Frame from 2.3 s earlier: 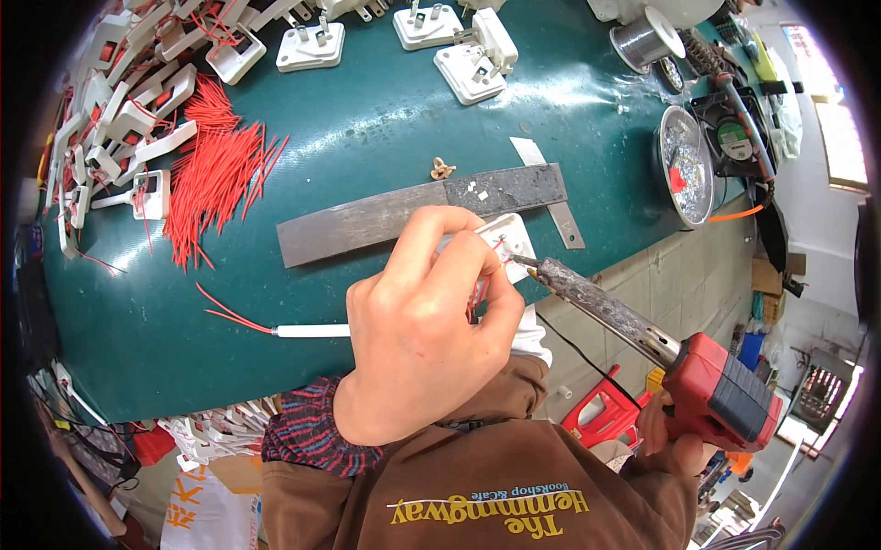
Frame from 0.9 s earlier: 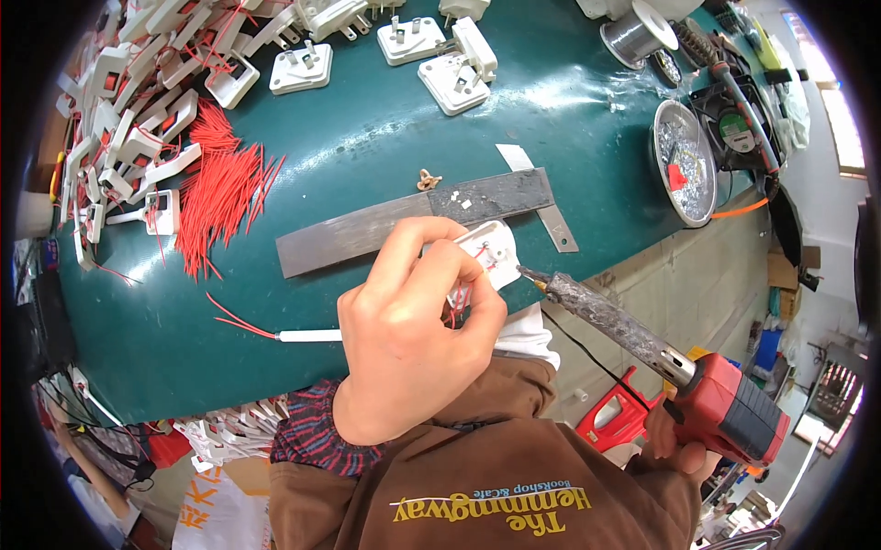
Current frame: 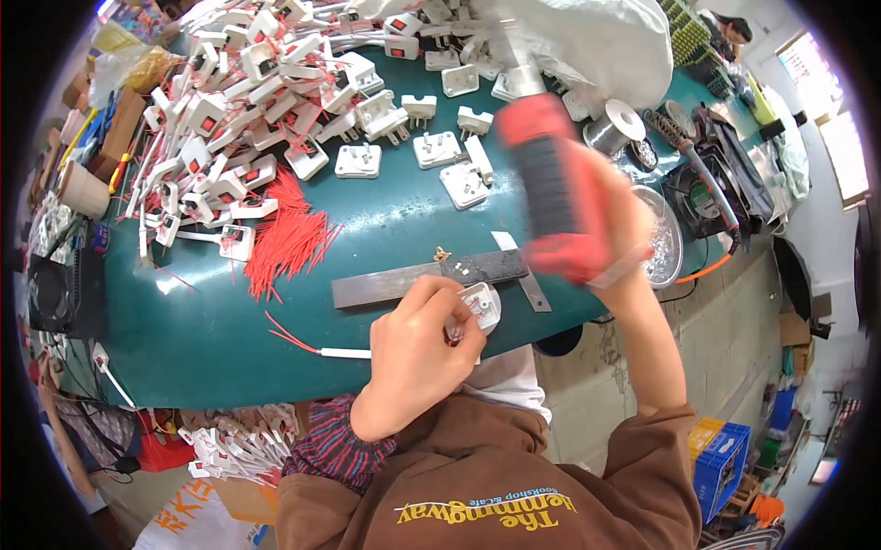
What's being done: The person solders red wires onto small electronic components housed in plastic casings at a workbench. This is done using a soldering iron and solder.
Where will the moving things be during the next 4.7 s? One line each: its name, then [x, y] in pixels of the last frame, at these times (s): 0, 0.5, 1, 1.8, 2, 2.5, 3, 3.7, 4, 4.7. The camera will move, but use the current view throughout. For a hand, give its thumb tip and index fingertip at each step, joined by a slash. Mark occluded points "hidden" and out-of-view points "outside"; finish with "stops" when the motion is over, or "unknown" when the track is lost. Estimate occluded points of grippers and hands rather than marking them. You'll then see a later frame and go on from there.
red soldering gun: [551, 179] [480, 145] [587, 270] [644, 263] [652, 277] [538, 300] [584, 274] [637, 304] [629, 304] [659, 327]
white switch housing with red wires: [362, 353] [467, 356] [362, 359] hidden hidden hidden hidden hidden hidden hidden
white plug base: [478, 157] hidden hidden [585, 267] [591, 272] [492, 293] [490, 296] [468, 295] [462, 299] [476, 299]
left hand: [471, 319]/[465, 318] [479, 361]/[468, 311] [477, 349]/[470, 320] [273, 428]/[259, 424] [277, 433]/[260, 429] [358, 401]/[348, 400] [480, 334]/[487, 300] [444, 290]/[452, 276] [440, 298]/[452, 284] [215, 265]/[214, 237]
right hand: [566, 198]/[588, 149] [487, 176]/[501, 122] [571, 287]/[596, 253] [599, 277]/[605, 253] [605, 280]/[613, 255] [508, 305]/[526, 281] [511, 308]/[535, 254] [558, 317]/[583, 271] [555, 318]/[578, 274] [592, 332]/[620, 292]

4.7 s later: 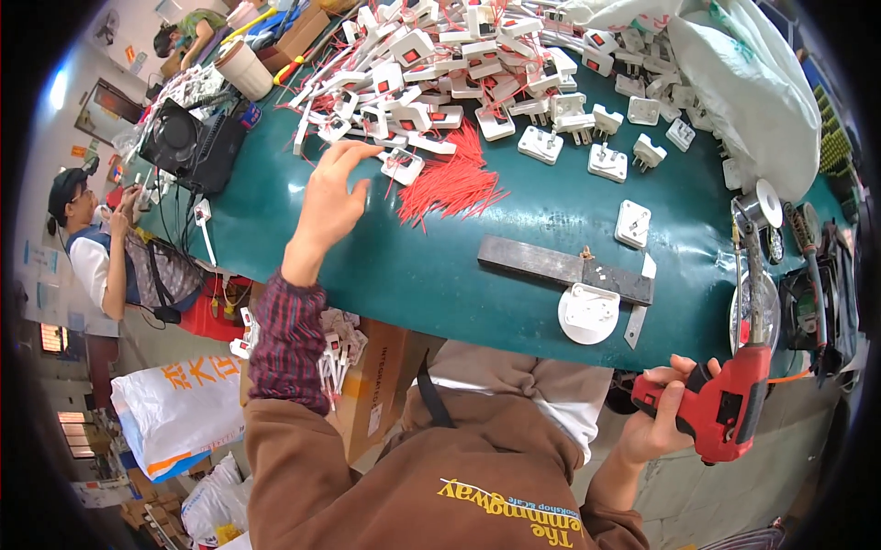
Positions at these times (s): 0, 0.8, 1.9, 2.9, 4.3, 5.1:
red soldering gun: [730, 401] [728, 409] [767, 408] [764, 418] [768, 440] [737, 422]
white plug base: [592, 308] [592, 308] [599, 324] stops
white switch housing with red wires: [401, 166] [307, 126] [585, 350] stops
left hand: [369, 180]/[379, 155] [293, 117]/[307, 108] [588, 319]/[584, 318] [584, 318]/[571, 315] stops
right hand: [676, 381]/[712, 356] [680, 392]/[712, 365] [752, 460]/[724, 407] [719, 467]/[733, 434] [719, 491]/[729, 460] [695, 467]/[704, 436]

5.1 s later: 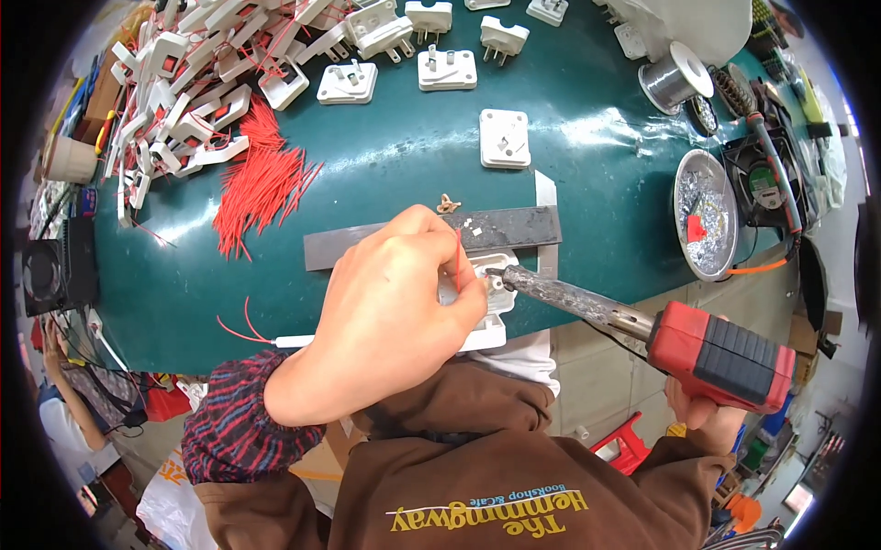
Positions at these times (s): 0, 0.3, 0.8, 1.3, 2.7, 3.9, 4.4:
red soldering gun: [716, 357] [756, 375] [673, 340] [499, 360] [620, 374] [702, 415] [696, 445]
white switch housing with red wires: [483, 334] [482, 334] [467, 330] [430, 320] [459, 335] [475, 340] [478, 345]
left hand: [465, 286]/[445, 292] [462, 284]/[439, 292] [460, 282]/[439, 287] [443, 274]/[434, 271] [452, 302]/[439, 283] [472, 303]/[469, 296] [470, 298]/[463, 294]
right hand: [673, 432]/[677, 373] [700, 459]/[712, 386] [563, 373]/[572, 324] [454, 379]/[504, 314] [502, 366]/[498, 326] [656, 429]/[630, 354] [646, 505]/[639, 408]

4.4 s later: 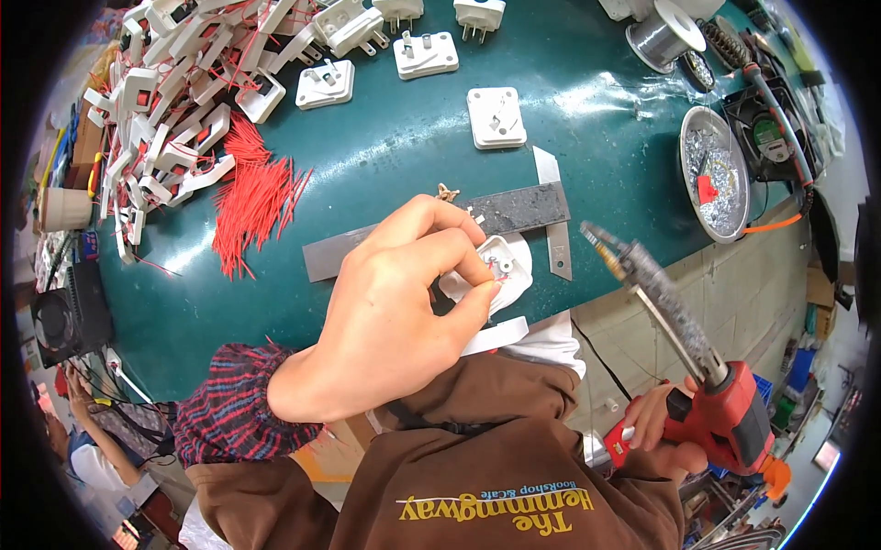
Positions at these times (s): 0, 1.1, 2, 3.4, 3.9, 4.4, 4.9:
red soldering gun: [727, 417] [736, 426] [712, 434] [734, 314] [699, 189] [701, 186] [710, 239]
white plug base: [491, 267] [514, 268] [517, 267] [491, 266] [499, 258] hidden hidden
white switch housing with red wires: [496, 335] [519, 336] [518, 336] [494, 339] [512, 326] [219, 448] hidden
left hand: [482, 287]/[474, 285] [484, 286]/[480, 279] [486, 285]/[478, 280] [474, 289]/[469, 283] [460, 326]/[483, 262] [220, 440]/[213, 444] [208, 331]/[169, 297]
right hand: [681, 482]/[668, 383] [703, 483]/[688, 413] [676, 499]/[676, 429] [713, 388]/[652, 281] [704, 216]/[624, 166] [700, 202]/[633, 153] [707, 272]/[648, 200]

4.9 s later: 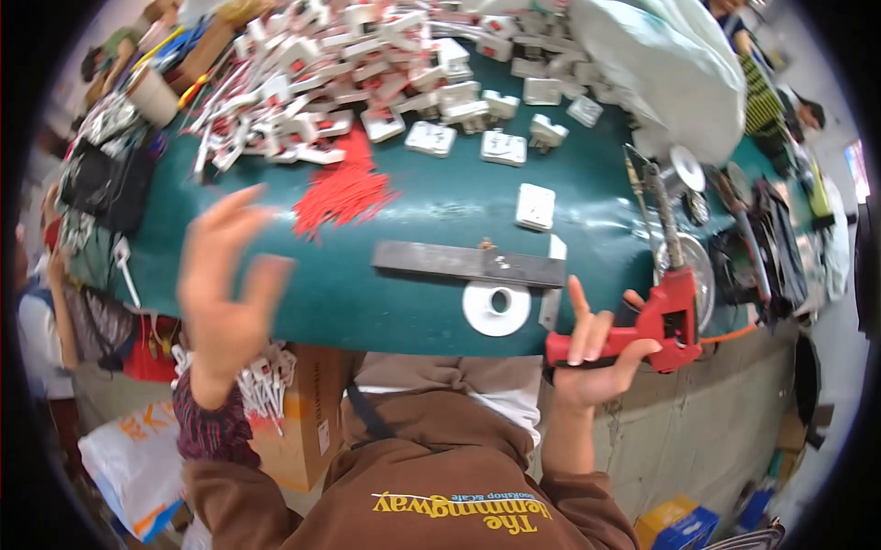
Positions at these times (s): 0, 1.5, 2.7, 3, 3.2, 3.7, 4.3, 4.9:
red soldering gun: [670, 320] [680, 337] [684, 327] [680, 328] [676, 332] [676, 326] [713, 391] [721, 374]
white plug base: [535, 206] [535, 206] [535, 206] [535, 206] [535, 206] [535, 206] [515, 307] [521, 307]
white switch housing with red wires: hidden hidden [244, 174] [240, 176] [244, 173] [127, 227] [506, 343] [515, 348]
left hand: [277, 255]/[266, 210] [432, 278]/[441, 250] [238, 247]/[224, 179] [233, 170]/[234, 168] [240, 163]/[242, 164] [107, 209]/[127, 190] [501, 307]/[493, 305] [502, 309]/[489, 312]
right hand: [664, 344]/[630, 287] [670, 354]/[647, 297] [667, 338]/[649, 290] [666, 342]/[647, 291] [658, 342]/[641, 292] [663, 347]/[637, 287] [694, 467]/[663, 375] [717, 439]/[687, 395]

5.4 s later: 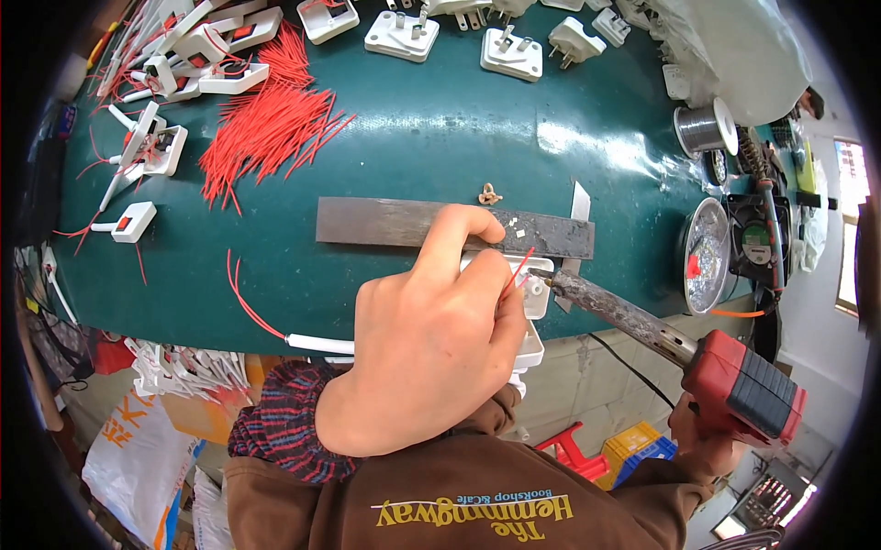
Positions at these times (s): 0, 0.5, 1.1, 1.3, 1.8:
right hand: [729, 457]/[698, 371] [719, 459]/[700, 365] [706, 454]/[696, 372] [714, 464]/[689, 383] [714, 445]/[693, 384]

